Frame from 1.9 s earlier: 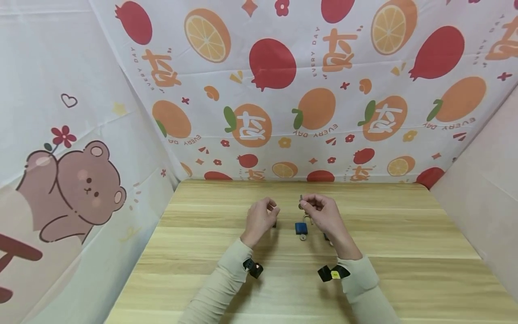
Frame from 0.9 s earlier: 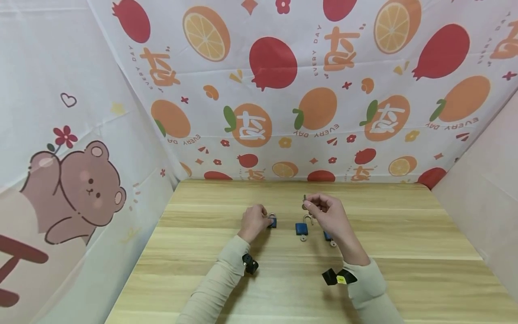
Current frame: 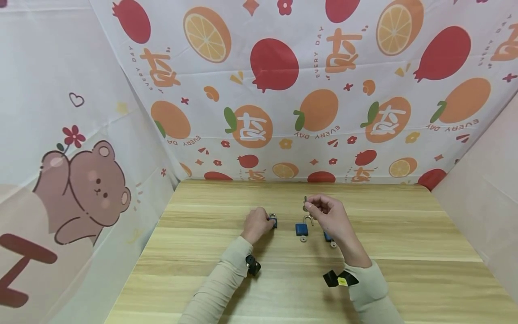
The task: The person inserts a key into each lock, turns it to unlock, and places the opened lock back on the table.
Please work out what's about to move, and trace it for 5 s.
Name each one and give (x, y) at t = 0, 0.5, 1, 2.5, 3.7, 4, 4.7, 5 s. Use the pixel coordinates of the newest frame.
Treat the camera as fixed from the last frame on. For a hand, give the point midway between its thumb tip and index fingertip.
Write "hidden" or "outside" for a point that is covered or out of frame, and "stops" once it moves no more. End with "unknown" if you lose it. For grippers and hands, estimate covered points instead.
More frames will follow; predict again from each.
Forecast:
blue padlock: (274, 221) (274, 222) (273, 221) (275, 219) (275, 202) (279, 197) (286, 194) (287, 195)
small silver key: (305, 203) (305, 205) (305, 207) (310, 206) (304, 209) (302, 210) (296, 212) (293, 211)
left hand: (256, 224) (255, 225) (255, 226) (259, 226) (262, 200) (265, 196) (272, 193) (273, 193)
right hand: (292, 205) (292, 206) (292, 208) (297, 209) (291, 211) (288, 212) (283, 214) (280, 213)

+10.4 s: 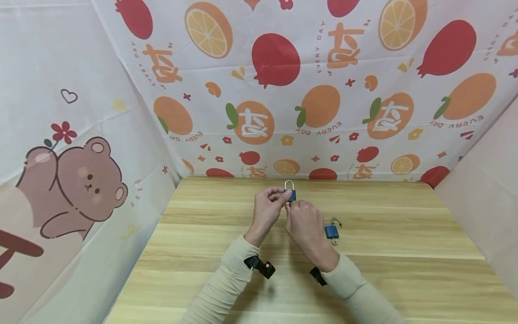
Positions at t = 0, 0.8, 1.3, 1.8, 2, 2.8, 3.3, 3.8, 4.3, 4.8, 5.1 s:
blue padlock: (291, 193) (292, 194) (290, 192) (291, 193) (291, 194) (289, 194) (287, 197) (286, 199) stops
small silver key: (291, 203) (291, 204) (291, 204) (291, 204) (291, 205) (291, 206) (289, 209) (287, 211) stops
right hand: (277, 212) (276, 211) (279, 200) (279, 194) (279, 195) (279, 196) (277, 199) (276, 201) stops

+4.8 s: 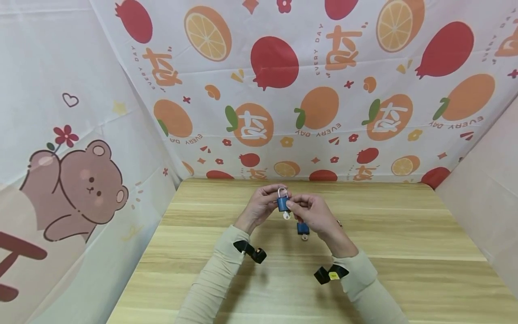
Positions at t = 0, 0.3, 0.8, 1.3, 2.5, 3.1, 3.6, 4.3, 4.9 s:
blue padlock: (283, 202) (283, 203) (281, 204) (279, 204) (279, 204) (280, 204) (278, 209) (275, 215) (275, 218)
small silver key: (286, 215) (285, 216) (284, 216) (280, 215) (280, 214) (280, 213) (278, 219) (276, 224) (275, 227)
left hand: (272, 189) (271, 191) (271, 192) (268, 192) (266, 193) (264, 201) (262, 208) (260, 218) (261, 222)
right hand: (274, 204) (272, 205) (271, 205) (267, 205) (267, 204) (268, 205) (266, 210) (265, 217) (264, 222)

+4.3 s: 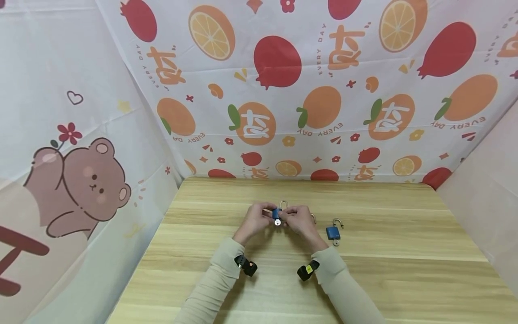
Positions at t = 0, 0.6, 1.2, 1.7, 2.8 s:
blue padlock: (277, 213) (277, 217) (276, 221) (277, 224) (276, 225)
small silver key: (278, 222) (277, 226) (277, 231) (277, 233) (277, 235)
left hand: (262, 216) (262, 220) (263, 225) stops
right hand: (266, 215) (266, 220) (265, 225) (264, 230) (264, 232)

